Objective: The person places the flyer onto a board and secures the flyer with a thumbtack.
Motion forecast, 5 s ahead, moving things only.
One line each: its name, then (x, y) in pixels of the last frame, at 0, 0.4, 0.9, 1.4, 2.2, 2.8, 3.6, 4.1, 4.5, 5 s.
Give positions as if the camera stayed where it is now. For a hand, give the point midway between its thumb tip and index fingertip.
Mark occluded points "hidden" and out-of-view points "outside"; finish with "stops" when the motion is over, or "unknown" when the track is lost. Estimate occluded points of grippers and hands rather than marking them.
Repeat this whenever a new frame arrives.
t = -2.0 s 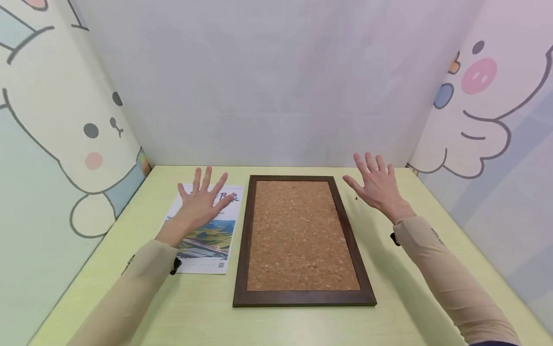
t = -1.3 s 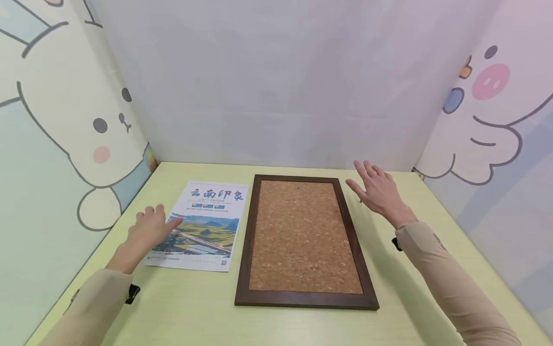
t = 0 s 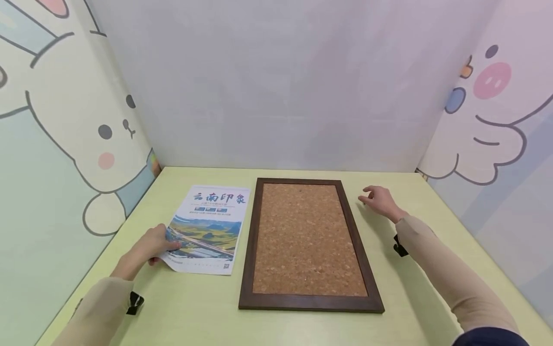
printed travel flyer: (207, 227) (205, 223) (203, 215) (208, 205) (233, 201) (254, 202) (285, 212) (299, 221) (305, 227) (309, 232)
left hand: (169, 248) (165, 240) (163, 232) (170, 223) (194, 218) (216, 223) (248, 230) (264, 238) (272, 243) (278, 246)

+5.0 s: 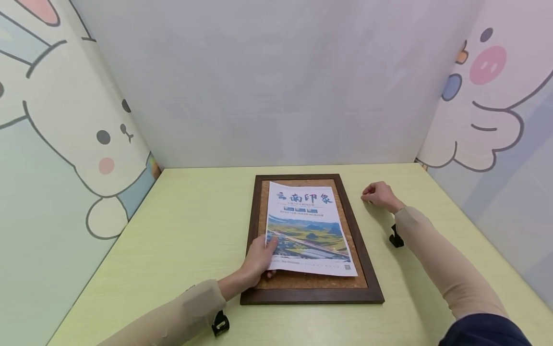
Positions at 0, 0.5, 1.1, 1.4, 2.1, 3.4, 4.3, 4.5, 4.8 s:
small thumbtack: (362, 198) (363, 198) (348, 178) (334, 174) (309, 177) (298, 188) stops
left hand: (277, 242) (282, 250) (277, 254) (282, 259) (283, 261) unknown
right hand: (366, 197) (366, 197) (350, 177) (335, 172) (311, 176) (300, 187) stops

